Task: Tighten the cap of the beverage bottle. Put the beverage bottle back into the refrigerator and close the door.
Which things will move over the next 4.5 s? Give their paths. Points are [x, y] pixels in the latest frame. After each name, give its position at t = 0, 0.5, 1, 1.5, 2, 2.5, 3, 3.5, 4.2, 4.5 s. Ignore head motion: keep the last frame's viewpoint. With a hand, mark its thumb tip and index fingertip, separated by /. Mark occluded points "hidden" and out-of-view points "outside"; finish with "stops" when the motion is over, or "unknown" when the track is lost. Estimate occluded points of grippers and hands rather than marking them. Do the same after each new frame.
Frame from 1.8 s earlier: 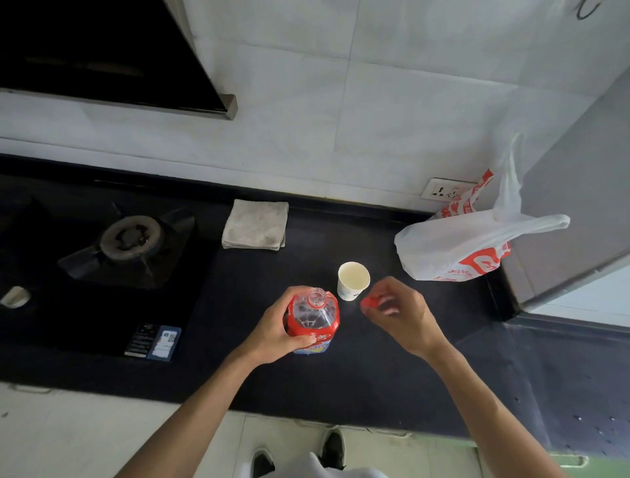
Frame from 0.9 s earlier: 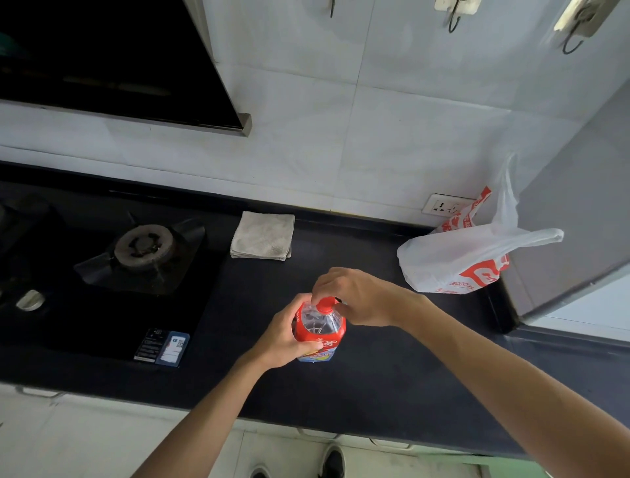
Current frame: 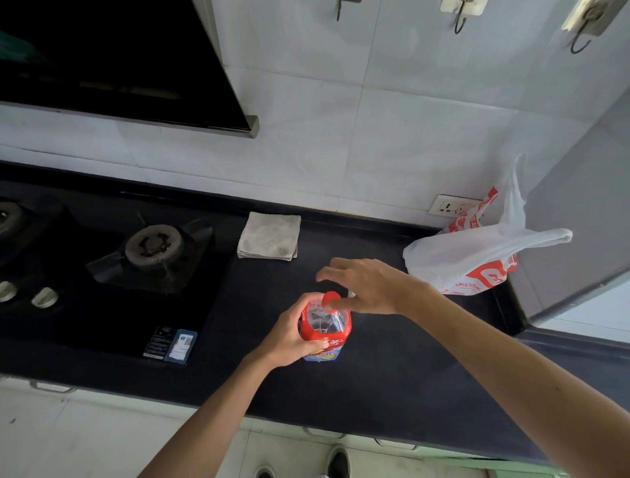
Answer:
red-labelled iced tea bottle: [325, 330] [323, 330] [324, 331] [324, 330] [322, 330] [324, 327] [312, 309] [278, 222] [188, 248] outside
red bottle cap: [331, 300] [329, 301] [327, 305] [329, 304] [328, 300] [331, 302] [319, 271] [281, 149] [136, 115] outside
left hand: [327, 343]/[325, 299] [327, 344]/[324, 299] [330, 344]/[325, 301] [329, 344]/[323, 300] [330, 342]/[324, 298] [334, 348]/[322, 297] [263, 314]/[272, 293] [207, 232]/[247, 238] [61, 301]/[145, 282] outside
right hand: [323, 301]/[318, 278] [315, 303]/[329, 287] [331, 316]/[318, 289] [328, 314]/[316, 290] [319, 304]/[337, 294] [314, 345]/[321, 289] [302, 319]/[310, 271] [270, 221]/[276, 160] [172, 246]/[142, 159] outside

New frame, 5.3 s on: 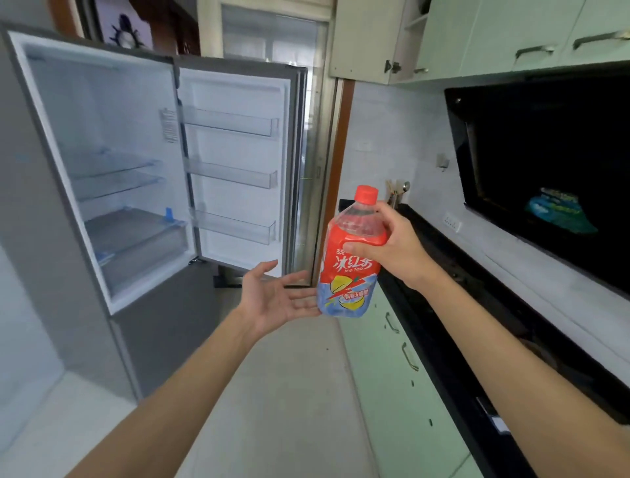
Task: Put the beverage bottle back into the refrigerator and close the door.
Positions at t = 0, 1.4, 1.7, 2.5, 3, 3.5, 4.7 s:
red-labelled iced tea bottle: [352, 258] [193, 164] [179, 163] [141, 142] [132, 137] [110, 131] [84, 137]
red bottle cap: [366, 195] [186, 118] [171, 120] [132, 106] [125, 103] [103, 98] [78, 105]
left hand: [287, 262]/[313, 276] [150, 182]/[175, 194] [138, 180]/[162, 192] [109, 156]/[131, 168] [104, 151]/[120, 161] [78, 147]/[92, 155] [58, 144]/[67, 153]
right hand: [346, 246]/[355, 213] [183, 155]/[183, 134] [170, 156]/[168, 136] [134, 136]/[133, 119] [127, 131]/[124, 116] [103, 126]/[97, 111] [77, 130]/[70, 117]

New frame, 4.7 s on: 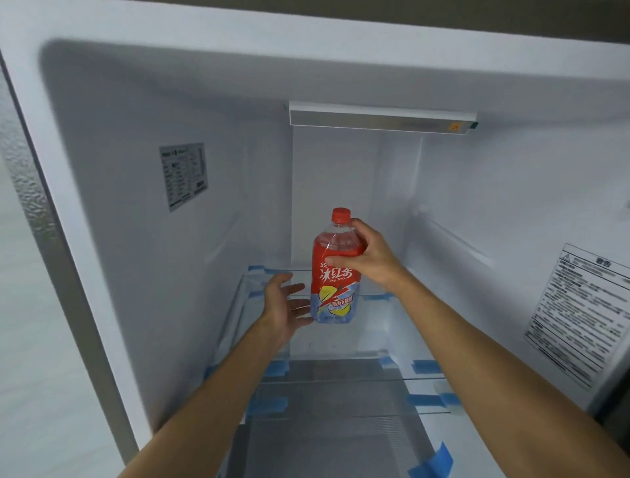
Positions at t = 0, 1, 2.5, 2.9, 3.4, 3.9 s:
left hand: [294, 275]/[307, 287] [316, 353]/[303, 312] unknown
right hand: [328, 259]/[335, 228] [348, 357]/[357, 309] unknown

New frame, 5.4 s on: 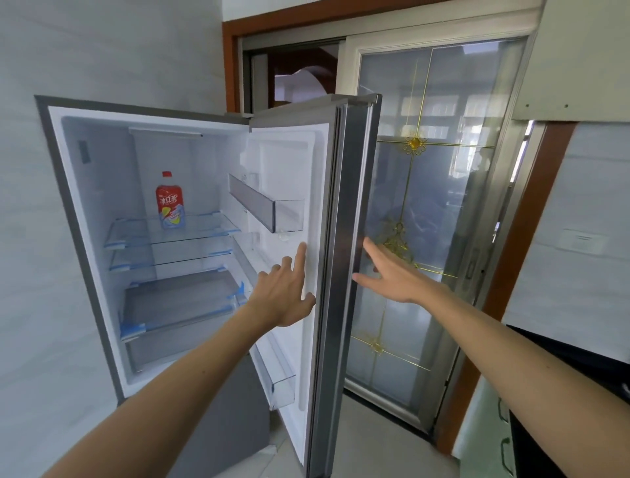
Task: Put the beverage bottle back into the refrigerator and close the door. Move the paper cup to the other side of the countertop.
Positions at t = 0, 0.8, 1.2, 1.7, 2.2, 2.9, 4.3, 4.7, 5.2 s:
grey refrigerator door: [310, 266] [211, 258] [179, 250] [176, 235] [182, 214] [168, 202] [177, 210] [191, 226] [191, 226]
left hand: [312, 289]/[303, 239] [208, 269]/[171, 211] [155, 256]/[116, 208] [112, 237]/[62, 197] [97, 228]/[42, 190] [87, 216]/[36, 193] [86, 209]/[49, 186] [70, 258]/[37, 232] [10, 325]/outside
right hand: [352, 275]/[358, 236] [215, 183]/[214, 123] [137, 172]/[146, 120] [97, 168]/[91, 121] [78, 166]/[69, 129] [67, 160]/[60, 128] [69, 167]/[61, 131] [109, 227]/[93, 198] [84, 291]/[83, 262]

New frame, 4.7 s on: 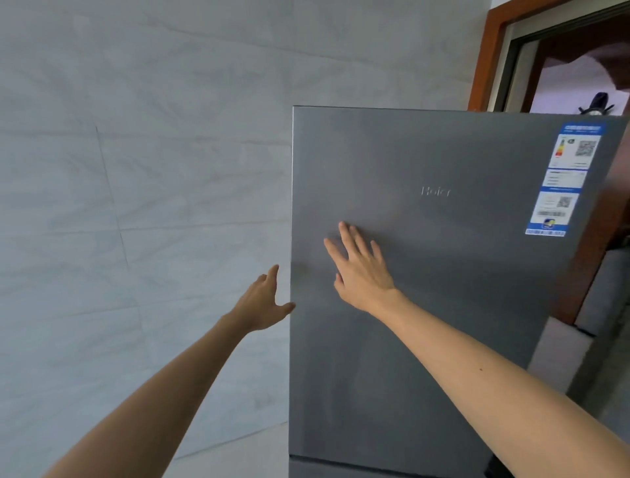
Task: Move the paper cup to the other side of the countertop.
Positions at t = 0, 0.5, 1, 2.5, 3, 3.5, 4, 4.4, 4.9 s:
left hand: [296, 303]/[276, 265] [234, 381]/[210, 343] outside unknown
right hand: [339, 274]/[331, 237] [303, 362]/[308, 316] [61, 448]/[83, 378] unknown

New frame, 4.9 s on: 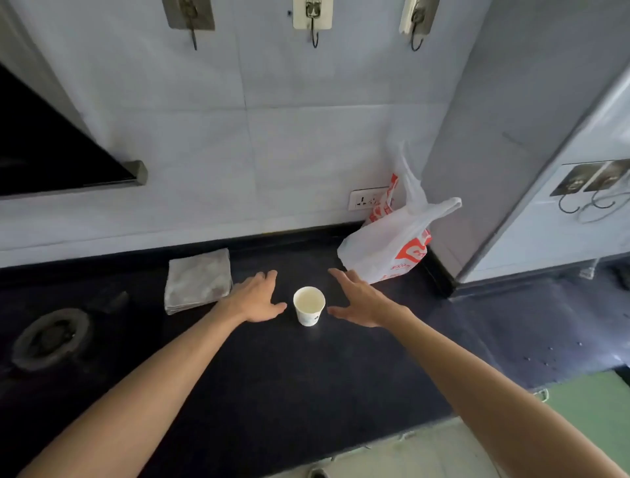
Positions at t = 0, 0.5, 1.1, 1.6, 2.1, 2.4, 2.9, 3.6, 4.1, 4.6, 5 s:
white paper cup: [309, 306] [309, 306] [307, 298] [272, 265] [212, 276] [150, 314] outside hidden hidden hidden hidden
left hand: [286, 303]/[273, 269] [297, 330]/[283, 295] [294, 322]/[276, 299] [237, 270]/[258, 267] [168, 286]/[200, 283] [90, 333]/[133, 321] outside unknown
right hand: [328, 309]/[330, 267] [310, 325]/[313, 281] [301, 312]/[310, 278] [271, 282]/[267, 242] [211, 297]/[199, 254] [148, 339]/[132, 288] outside unknown

